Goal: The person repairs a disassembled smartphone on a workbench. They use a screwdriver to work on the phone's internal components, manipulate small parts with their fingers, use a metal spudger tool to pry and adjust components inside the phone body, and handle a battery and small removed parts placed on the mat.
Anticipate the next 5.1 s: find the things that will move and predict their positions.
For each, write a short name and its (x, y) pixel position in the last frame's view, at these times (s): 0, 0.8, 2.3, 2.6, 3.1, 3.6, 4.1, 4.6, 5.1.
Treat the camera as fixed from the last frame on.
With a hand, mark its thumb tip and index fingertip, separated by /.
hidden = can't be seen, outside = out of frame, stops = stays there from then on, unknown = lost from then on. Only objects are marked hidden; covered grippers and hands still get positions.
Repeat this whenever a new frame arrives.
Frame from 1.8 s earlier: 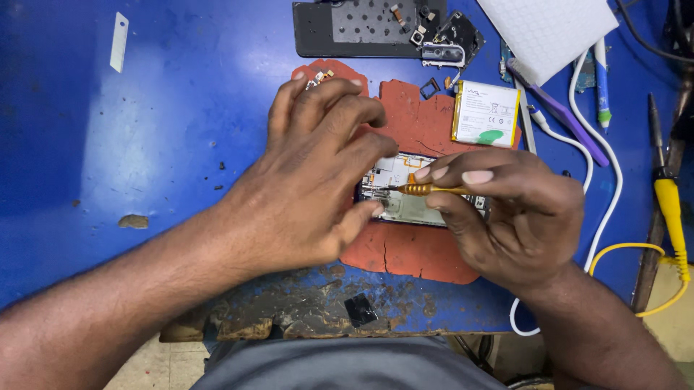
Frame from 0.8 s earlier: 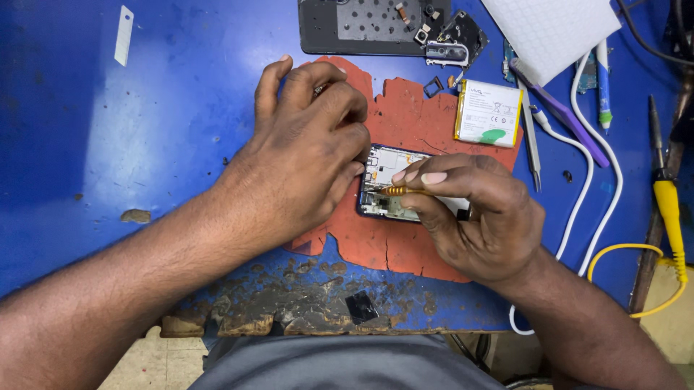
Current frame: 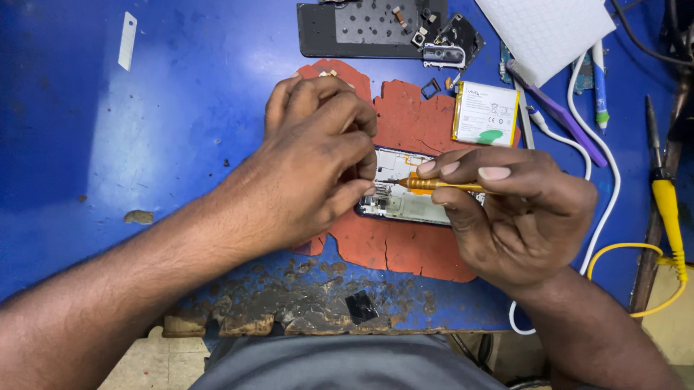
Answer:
gold precision screwdriver: (439, 184) (392, 207) stops
left hand: (362, 194)/(355, 179) (356, 180)/(357, 160) (353, 180)/(352, 170) stops
right hand: (445, 200)/(484, 170) (394, 216)/(427, 194) stops

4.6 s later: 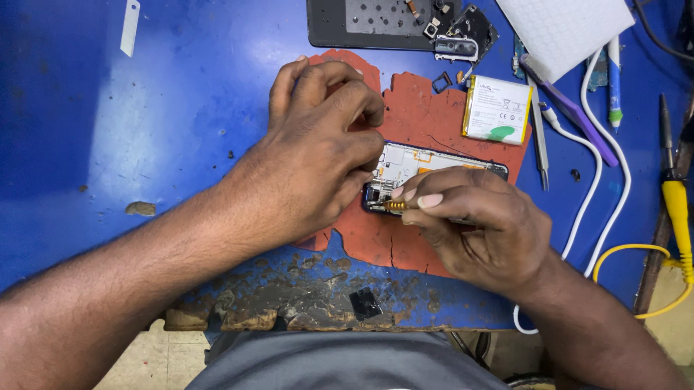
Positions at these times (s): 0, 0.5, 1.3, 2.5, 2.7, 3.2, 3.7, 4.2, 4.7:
gold precision screwdriver: (402, 205) (401, 206) (403, 204) (404, 205) (441, 196) (469, 176) (492, 170) (514, 172) (525, 170)
left hand: (359, 176)/(359, 165) (358, 177)/(358, 164) (359, 177)/(358, 166) (359, 177)/(361, 164) (365, 181)/(363, 170) (381, 201)/(374, 185) (345, 112)/(342, 99) (366, 55)/(356, 49) (403, 55)/(383, 42)
right hand: (407, 213)/(440, 193) (405, 214)/(440, 195) (407, 212)/(440, 193) (411, 212)/(441, 195) (445, 207)/(488, 182) (473, 181)/(537, 151) (494, 177)/(555, 148) (507, 177)/(580, 154) (512, 177)/(583, 154)

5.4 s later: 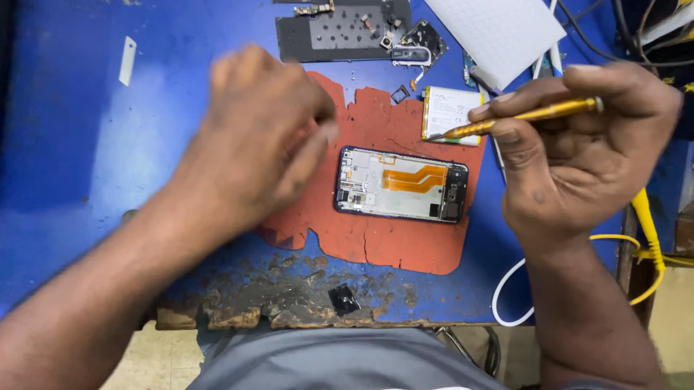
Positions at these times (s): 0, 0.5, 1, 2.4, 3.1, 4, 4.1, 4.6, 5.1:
gold precision screwdriver: (515, 120) (449, 130) (422, 150) (393, 166) (381, 186) (357, 191) (357, 189) (352, 195) (346, 195)
left hand: (325, 138)/(326, 119) (341, 219)/(350, 140) (339, 219)/(351, 141) (344, 222)/(353, 141) (330, 220)/(347, 145) (328, 222)/(343, 146) (328, 222)/(343, 145) (328, 219)/(344, 145) (334, 226)/(357, 145)
right hand: (502, 121)/(576, 95) (439, 140)/(490, 97) (415, 157)/(441, 117) (390, 193)/(384, 170) (380, 196)/(395, 155) (362, 200)/(372, 172) (361, 198)/(371, 170) (379, 191)/(356, 188) (377, 200)/(348, 192)

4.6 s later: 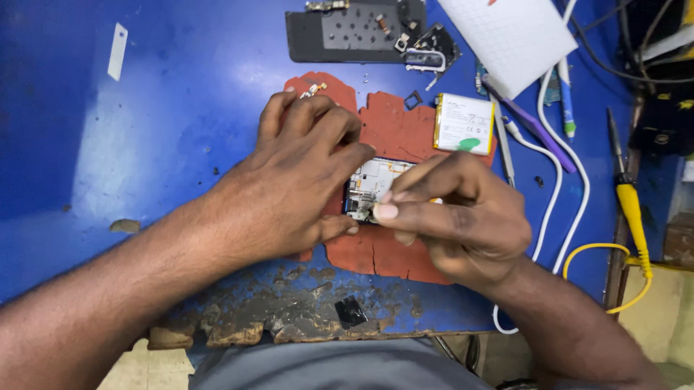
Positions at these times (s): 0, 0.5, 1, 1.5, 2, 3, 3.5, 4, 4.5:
gold precision screwdriver: (378, 212) (373, 213) (374, 217) (374, 219) (389, 209) (374, 220) (363, 230) (365, 216) (369, 217)
left hand: (342, 233)/(363, 155) (350, 240)/(379, 157) (333, 214)/(355, 185) (334, 217)/(356, 187) (348, 215)/(355, 191) (342, 177)/(345, 159) (352, 181)/(353, 165) (360, 195)/(349, 172) (342, 195)/(350, 182)
right hand: (404, 207)/(388, 208) (402, 217)/(382, 213) (402, 224)/(384, 209) (403, 216)/(379, 212) (420, 201)/(404, 197) (394, 226)/(381, 224) (382, 247)/(366, 238) (407, 226)/(376, 218) (413, 217)/(379, 214)

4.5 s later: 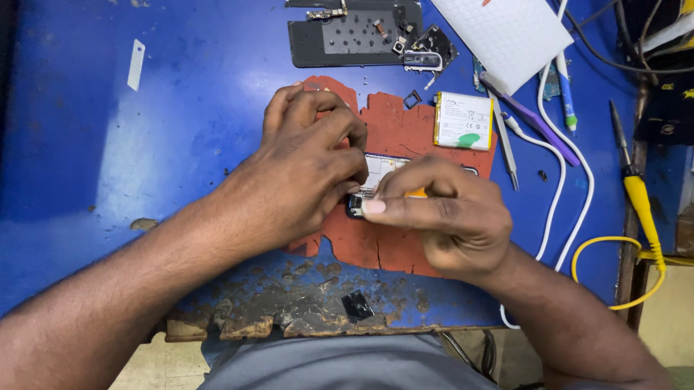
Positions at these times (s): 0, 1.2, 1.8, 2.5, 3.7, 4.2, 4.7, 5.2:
gold precision screwdriver: (368, 207) (418, 167) (414, 158) (416, 150) (424, 150) (543, 154) (532, 192) (534, 167)
long metal tweezers: (504, 139) (504, 139) (504, 139) (504, 139) (504, 139) (504, 139) (507, 120) hidden
left hand: (344, 189)/(351, 177) (356, 163)/(347, 146) (348, 193)/(351, 169) (348, 193)/(353, 169) (346, 194)/(349, 172) (351, 196)/(353, 172) (350, 195)/(352, 171) (343, 188)/(347, 166)
right hand: (412, 208)/(376, 202) (425, 159)/(434, 139) (424, 149)/(428, 132) (422, 138)/(434, 122) (428, 135)/(461, 123) (537, 155)/(551, 116) (518, 162)/(519, 111) (533, 147)/(546, 121)

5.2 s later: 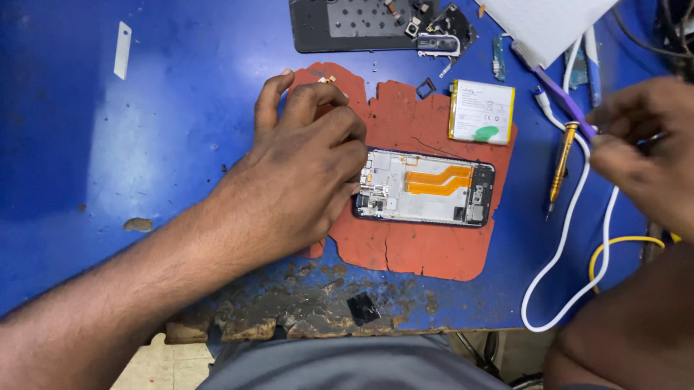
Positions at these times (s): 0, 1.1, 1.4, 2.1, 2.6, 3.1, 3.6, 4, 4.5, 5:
long metal tweezers: hidden (486, 122) (463, 135) (454, 132) (450, 125) (436, 102) (441, 102) (442, 112) (432, 107) (432, 98)
left hand: (349, 189)/(354, 165) (351, 201)/(355, 177) (352, 199)/(352, 179) (349, 196)/(351, 179) (351, 195)/(355, 178) stops
right hand: (558, 143)/(574, 113) (420, 178)/(428, 160) (412, 177)/(417, 168) (410, 175)/(414, 164) (409, 177)/(410, 164) (408, 170)/(408, 156) (408, 171)/(405, 153) (408, 173)/(408, 157) (408, 174)/(408, 160) (410, 168)/(412, 148)

